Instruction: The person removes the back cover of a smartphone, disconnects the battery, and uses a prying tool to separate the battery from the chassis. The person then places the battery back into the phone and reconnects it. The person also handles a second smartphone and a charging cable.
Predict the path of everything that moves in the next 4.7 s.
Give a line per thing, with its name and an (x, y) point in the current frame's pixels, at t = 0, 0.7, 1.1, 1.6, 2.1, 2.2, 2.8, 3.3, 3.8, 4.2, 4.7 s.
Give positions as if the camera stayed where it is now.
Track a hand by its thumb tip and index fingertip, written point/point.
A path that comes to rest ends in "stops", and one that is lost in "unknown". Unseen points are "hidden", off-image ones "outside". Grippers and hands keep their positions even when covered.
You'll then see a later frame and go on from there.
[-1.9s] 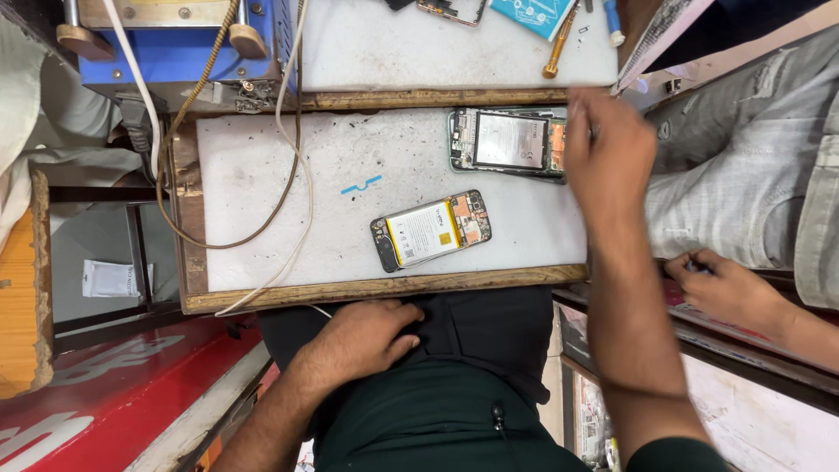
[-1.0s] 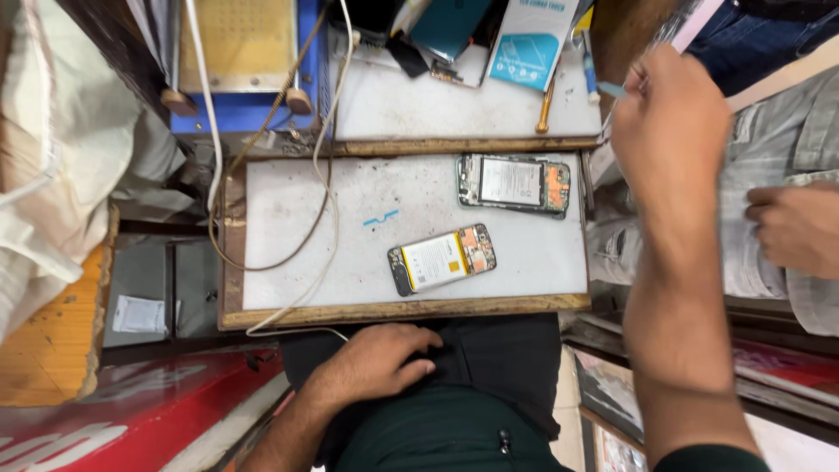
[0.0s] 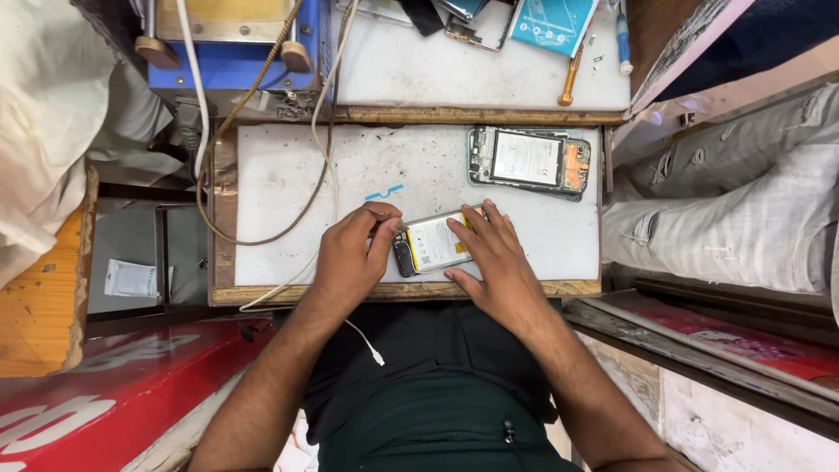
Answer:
opened smartphone with yellow-edged battery: (443, 241) (448, 242) (449, 242) (446, 243) (452, 243) (453, 242) (457, 225) stops
metal tweezers: (380, 227) (399, 221) (390, 228) (379, 237) (383, 249) (381, 248) (375, 236) (383, 212) (395, 208) stops
left hand: (395, 220)/(394, 217) (415, 225)/(412, 220) (417, 232)/(417, 227) (389, 238)/(388, 235) (397, 251)/(395, 243) (398, 251)/(397, 242) (383, 229)/(382, 221) (387, 224)/(381, 212) stops
right hand: (448, 278)/(450, 222) (447, 277)/(454, 220) (447, 275)/(456, 220) (456, 276)/(450, 221) (451, 272)/(446, 208) (449, 260)/(446, 203) (464, 218)/(462, 193) (463, 217)/(461, 191) (467, 213)/(463, 193) (471, 214)/(464, 199) (470, 215)/(465, 201)

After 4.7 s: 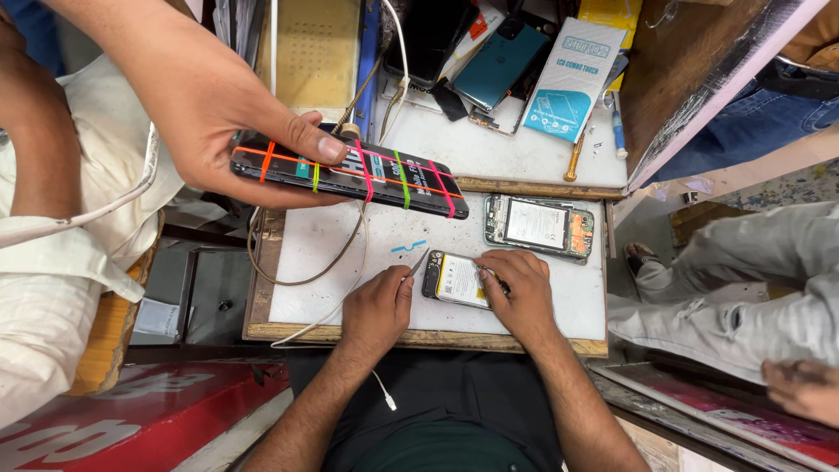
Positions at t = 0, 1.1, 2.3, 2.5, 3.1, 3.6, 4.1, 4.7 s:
metal tweezers: (416, 266) (401, 253) stops
left hand: (410, 280)/(405, 271) (420, 344)/(423, 323) (412, 295)/(408, 284) (412, 294)/(407, 283) (413, 295)/(412, 285) (416, 292)/(414, 281) (416, 282)/(411, 273) (413, 279)/(412, 266)
right hand: (483, 274)/(479, 261) (482, 315)/(479, 274) (487, 313)/(490, 286) (488, 317)/(494, 290) (488, 316)/(495, 288) (476, 314)/(482, 281) (475, 312)/(485, 282) (492, 320)/(487, 276)

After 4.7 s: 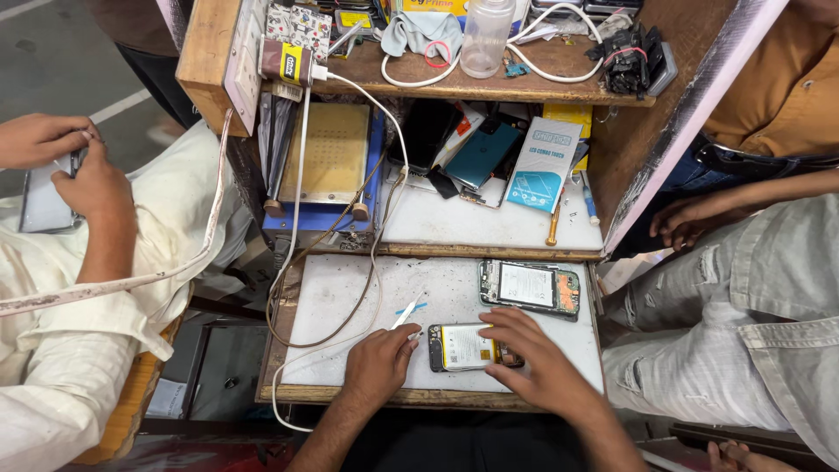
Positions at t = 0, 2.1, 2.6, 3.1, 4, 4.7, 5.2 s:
left hand: (416, 344)/(416, 331) (418, 343)/(416, 330) (417, 346)/(415, 332) (416, 348)/(415, 333) (404, 362)/(405, 353) (415, 363)/(417, 352) (418, 364)/(419, 353)

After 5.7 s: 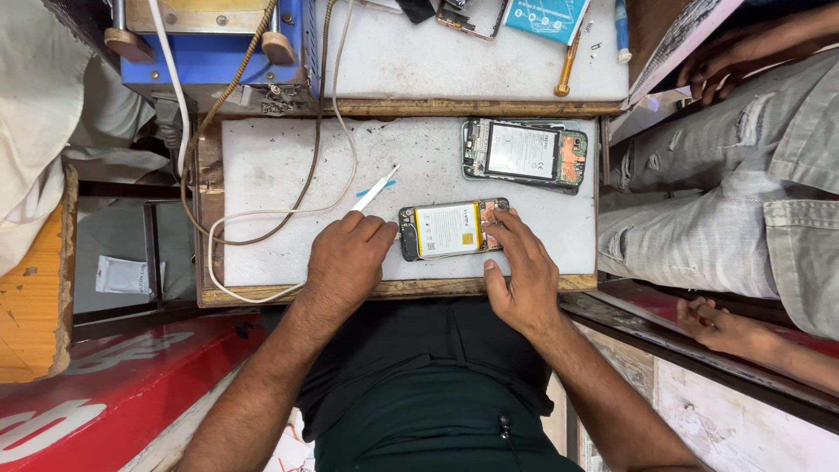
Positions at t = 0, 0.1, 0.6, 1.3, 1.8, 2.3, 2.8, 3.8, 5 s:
opened smartphone with yellow-edged battery: (455, 228) (454, 228) (453, 228) (453, 230) (453, 230) (458, 193) (453, 189) (455, 229) (455, 228)
left hand: (379, 240)/(390, 228) (385, 241)/(390, 228) (386, 253)/(384, 232) (412, 259)/(408, 224) (428, 268)/(428, 223) (422, 198)/(416, 196) (417, 185)/(414, 193) (423, 269)/(423, 234) (433, 270)/(439, 237)
right hand: (494, 264)/(489, 225) (502, 259)/(498, 221) (500, 262)/(492, 242) (499, 259)/(495, 231) (492, 255)/(485, 232) (542, 238)/(536, 217) (535, 237)/(525, 224) (513, 245)/(521, 213) (485, 246)/(491, 199)

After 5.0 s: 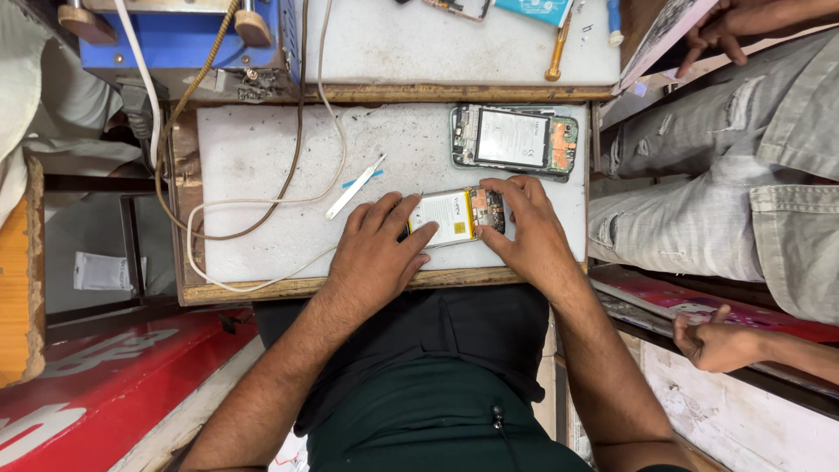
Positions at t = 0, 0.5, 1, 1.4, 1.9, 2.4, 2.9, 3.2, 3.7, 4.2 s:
opened smartphone with yellow-edged battery: (448, 216) (443, 172) (439, 167) (439, 166) (438, 166) (455, 193) (448, 215) (449, 204) (443, 180) (430, 144)
white charging cable: (343, 160) (344, 152) (342, 144) (344, 140) (343, 140) (346, 152) (344, 154) (346, 154) (346, 150) (365, 144)
left hand: (426, 260)/(432, 225) (409, 179)/(404, 165) (405, 181)/(396, 158) (405, 178)/(397, 159) (404, 179)/(396, 160) (400, 211)/(411, 193) (403, 257)/(409, 220) (406, 231)/(405, 203) (394, 197)/(393, 178) (397, 198)/(400, 181)
right hand: (479, 234)/(484, 185) (525, 201)/(513, 183) (512, 206)/(506, 193) (510, 207)/(504, 196) (508, 207)/(502, 197) (515, 205)/(514, 183) (517, 212)/(508, 193) (502, 215)/(500, 186) (506, 196)/(516, 160) (496, 201)/(491, 185)

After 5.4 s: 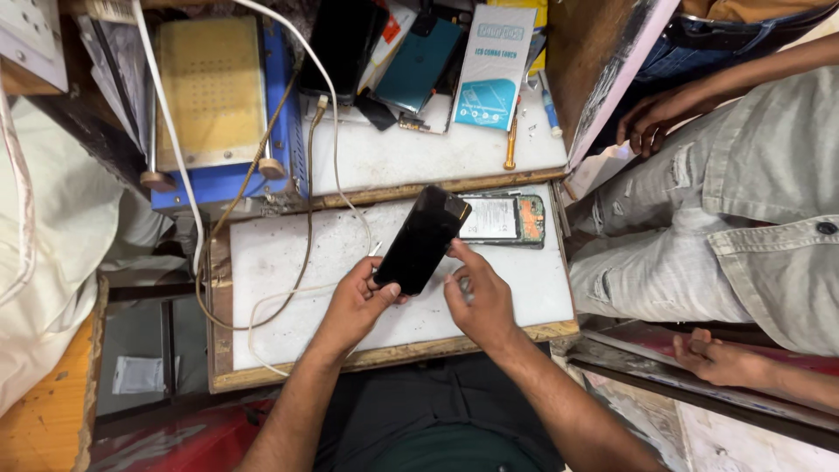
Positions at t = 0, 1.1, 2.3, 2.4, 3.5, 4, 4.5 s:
opened smartphone with yellow-edged battery: (422, 241) (441, 287) stops
metal tweezers: (374, 250) (374, 250) (374, 264) (380, 267) (387, 288) stops
left hand: (399, 285)/(401, 268) (387, 314)/(387, 294) (369, 270)/(368, 263) (369, 269)/(368, 263) (388, 284)/(397, 282) (384, 288)/(391, 283) (387, 291)/(389, 276)
right hand: (449, 278)/(458, 238) (500, 287)/(501, 262) (500, 285)/(494, 271) (500, 286)/(494, 271) (465, 307)/(461, 291) (450, 319)/(440, 269) (451, 321)/(443, 267)

